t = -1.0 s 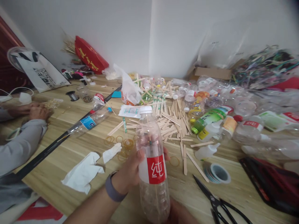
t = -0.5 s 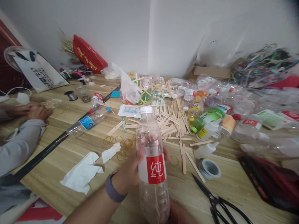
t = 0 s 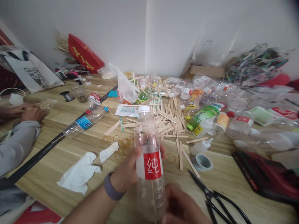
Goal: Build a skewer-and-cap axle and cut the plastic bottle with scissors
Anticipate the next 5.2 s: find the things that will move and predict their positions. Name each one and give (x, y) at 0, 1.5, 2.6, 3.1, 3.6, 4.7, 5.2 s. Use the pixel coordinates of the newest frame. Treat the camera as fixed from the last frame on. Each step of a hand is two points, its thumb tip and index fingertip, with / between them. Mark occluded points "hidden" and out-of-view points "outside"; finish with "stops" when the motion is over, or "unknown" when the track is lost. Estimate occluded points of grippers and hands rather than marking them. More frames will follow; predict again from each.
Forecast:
clear plastic bottle with red label and skewer: (149, 164) (144, 157) (168, 188) (166, 194) (160, 185) (147, 184) (143, 183)
thin white string: hidden (222, 152) (187, 176) (187, 182) (184, 171) (179, 168) (180, 166)
left hand: (137, 145)/(156, 141) (136, 139)/(153, 140) (175, 187)/(176, 168) (178, 191)/(176, 169) (167, 176)/(168, 161) (150, 173)/(157, 159) (149, 169)/(154, 157)
right hand: (155, 218)/(163, 210) (241, 151)/(243, 155) (195, 178)/(188, 183) (190, 181)/(186, 188) (200, 177)/(195, 183) (204, 172)/(199, 180) (208, 173)/(202, 178)

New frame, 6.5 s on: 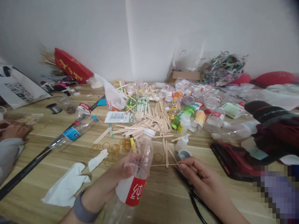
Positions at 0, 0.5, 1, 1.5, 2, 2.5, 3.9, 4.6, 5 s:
clear plastic bottle with red label and skewer: (133, 180) (126, 175) (126, 174) (123, 176) (124, 176) (137, 186) (122, 183) (125, 182) (126, 181)
thin white string: (164, 165) (166, 156) (161, 163) (166, 155) (158, 170) (159, 174) (157, 173) (159, 173) (163, 174)
left hand: (137, 168)/(146, 161) (128, 160)/(135, 153) (130, 158)/(138, 153) (125, 157)/(135, 154) (126, 158)/(135, 155) (145, 169)/(149, 162) (124, 165)/(135, 160) (129, 163)/(138, 163) (130, 163)/(137, 161)
right hand: (180, 164)/(179, 171) (189, 155)/(188, 162) (182, 161)/(181, 169) (193, 156)/(191, 158) (176, 165)/(173, 170) (166, 173)/(163, 180) (180, 176)/(176, 181) (181, 177)/(177, 182) (192, 181)/(187, 188)

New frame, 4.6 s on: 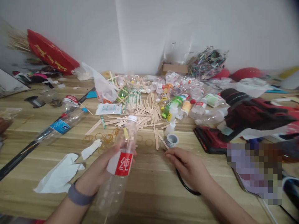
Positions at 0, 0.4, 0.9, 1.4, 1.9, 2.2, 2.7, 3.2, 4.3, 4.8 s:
clear plastic bottle with red label and skewer: (120, 162) (121, 161) (128, 154) (134, 155) (132, 149) (126, 148) (128, 158) (151, 141) stops
thin white string: (150, 153) (154, 154) (159, 149) (164, 145) (168, 141) (170, 139) (160, 151) hidden hidden hidden
gray tape roll: (172, 141) (172, 141) (177, 140) (188, 141) stops
yellow rubber band: hidden hidden hidden hidden hidden hidden hidden hidden (108, 145) (130, 177)
left hand: (123, 144)/(131, 146) (124, 144)/(131, 145) (131, 138)/(136, 142) (135, 137)/(143, 143) (133, 134)/(139, 140) (128, 133)/(133, 138) (131, 141)/(137, 143) (153, 131)/(146, 126) (103, 150)/(107, 155) (130, 175)/(131, 180)
right hand: (168, 153)/(165, 159) (177, 156)/(174, 162) (179, 144)/(175, 143) (152, 157)/(148, 142) (190, 145)/(188, 147) (199, 143)/(198, 146) (181, 151)/(179, 157) (158, 167)/(160, 145) (156, 169)/(165, 147) (151, 183)/(149, 161)

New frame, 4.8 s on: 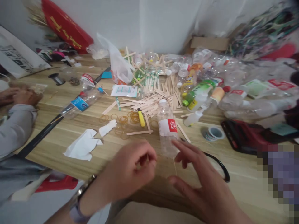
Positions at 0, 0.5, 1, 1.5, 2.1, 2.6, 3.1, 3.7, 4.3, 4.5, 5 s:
clear plastic bottle with red label and skewer: (167, 128) (167, 128) (167, 128) (169, 128) (170, 129) (169, 128) (167, 127) (170, 127) (161, 124) (165, 124) (167, 125)
yellow rubber band: (149, 162) (193, 216) (178, 177) (174, 175) (170, 165) (168, 162) (176, 170) (175, 168) (179, 162) (180, 162) (171, 167)
left hand: (150, 160)/(151, 165) (184, 203)/(179, 209) (170, 176)/(170, 168) (175, 181)/(176, 179) (163, 162)/(160, 170) (157, 161)/(160, 165) (182, 169)/(168, 180) (185, 169)/(175, 177) (180, 161)/(170, 166) (179, 163)/(168, 166) (176, 160)/(168, 165)
right hand: (172, 172)/(171, 149) (186, 212)/outside (190, 180)/(182, 172) (171, 170)/(164, 170) (180, 172)/(174, 170) (180, 172)/(175, 171) (175, 171)/(167, 181) (177, 174)/(167, 176) (197, 175)/(197, 176) (195, 166)/(196, 182) (163, 177)/(157, 168)

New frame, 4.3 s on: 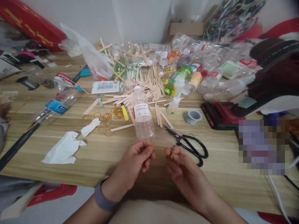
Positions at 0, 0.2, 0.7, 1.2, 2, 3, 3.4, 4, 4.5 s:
clear plastic bottle with red label and skewer: (143, 114) (146, 114) (148, 115) (150, 114) (148, 114) (140, 115) (125, 115) (140, 117) (144, 113)
yellow rubber band: (158, 147) (158, 147) (151, 154) (151, 150) (152, 152) (150, 151) (151, 148) (146, 156) (145, 151)
left hand: (158, 146)/(152, 152) (156, 148)/(149, 153) (154, 145)/(150, 152) (148, 147)/(147, 149) (150, 151)/(138, 163) (158, 156)/(152, 161) (150, 143)/(148, 152) (149, 152)/(146, 162) (145, 156)/(141, 167)
right hand: (172, 155)/(175, 157) (171, 148)/(174, 162) (142, 164)/(139, 156) (144, 151)/(150, 160) (149, 156)/(154, 165) (151, 160)/(149, 161) (173, 156)/(175, 166) (139, 168)/(137, 169) (142, 149)/(144, 158)

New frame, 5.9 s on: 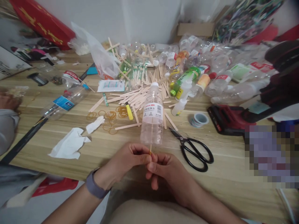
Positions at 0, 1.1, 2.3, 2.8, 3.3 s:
clear plastic bottle with red label and skewer: (153, 114) (138, 108) (147, 116) stops
left hand: (156, 159)/(153, 162) (153, 149)/(150, 155) (150, 162)/(150, 167) (136, 150)/(137, 158) (139, 153)/(145, 154)
right hand: (145, 163)/(148, 168) (158, 150)/(173, 171) (145, 154)/(150, 166) (146, 156)/(152, 165) (147, 157)/(151, 167)

